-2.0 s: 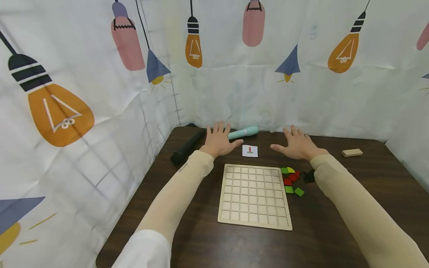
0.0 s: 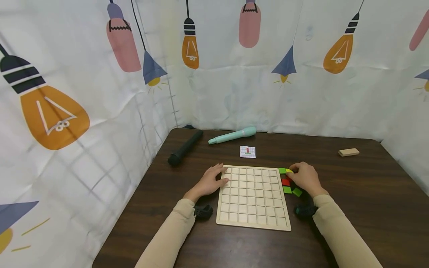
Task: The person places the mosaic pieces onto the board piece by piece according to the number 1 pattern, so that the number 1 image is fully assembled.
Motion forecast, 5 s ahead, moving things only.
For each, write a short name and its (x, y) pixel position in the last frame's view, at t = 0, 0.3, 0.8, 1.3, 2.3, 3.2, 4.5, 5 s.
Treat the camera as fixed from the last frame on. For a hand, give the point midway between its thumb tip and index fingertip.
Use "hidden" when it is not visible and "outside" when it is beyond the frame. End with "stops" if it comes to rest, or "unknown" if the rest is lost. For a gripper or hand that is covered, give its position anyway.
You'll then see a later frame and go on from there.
yellow mosaic tile: (289, 170) (290, 171) (282, 166) (258, 172) (244, 176) stops
right hand: (284, 172) (285, 173) (277, 168) (253, 173) (238, 177) (238, 178) (248, 171) (275, 164)

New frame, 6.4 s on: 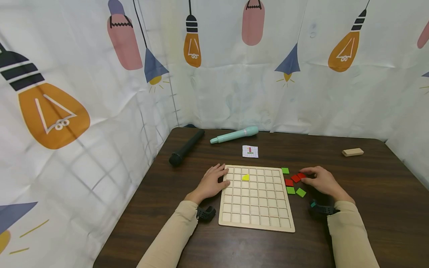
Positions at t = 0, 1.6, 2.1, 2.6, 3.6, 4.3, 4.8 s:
red mosaic tile: (302, 176) (293, 169) (276, 171) (265, 174) (256, 176) stops
right hand: (296, 177) (287, 171) (270, 174) (258, 177) (249, 178) stops

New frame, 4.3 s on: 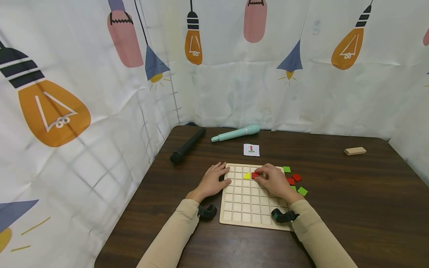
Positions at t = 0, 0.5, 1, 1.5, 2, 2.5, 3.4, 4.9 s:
right hand: (249, 177) (248, 178) (249, 178) (257, 172) (275, 166) (295, 166) (295, 175) (294, 176)

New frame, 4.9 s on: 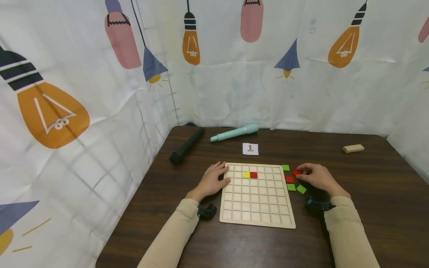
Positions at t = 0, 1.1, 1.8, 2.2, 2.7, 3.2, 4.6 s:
red mosaic tile: (297, 173) (292, 170) (281, 171) (273, 172) (263, 178) (258, 180) (254, 182)
right hand: (293, 174) (287, 172) (275, 173) (266, 175) (257, 180) (252, 183) (248, 185)

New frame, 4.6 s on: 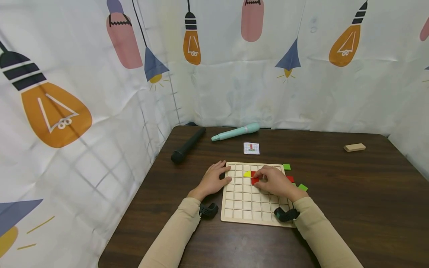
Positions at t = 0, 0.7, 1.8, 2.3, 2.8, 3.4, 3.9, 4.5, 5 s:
red mosaic tile: (291, 179) (291, 179) (291, 179) (290, 179) (292, 175) (295, 174) (294, 170) (277, 170) (269, 174)
right hand: (249, 184) (263, 175) (294, 174) (287, 178) (289, 177) (291, 176) (289, 172) (271, 173) (263, 177)

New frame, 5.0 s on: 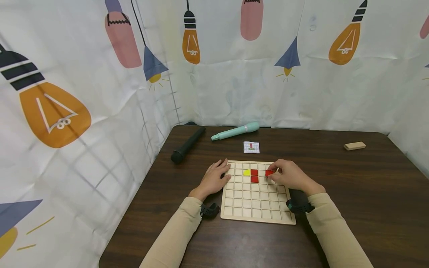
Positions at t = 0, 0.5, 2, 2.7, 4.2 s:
red mosaic tile: (269, 173) (260, 177) (253, 183) stops
right hand: (263, 176) (254, 180) (247, 186) (251, 184) (284, 167)

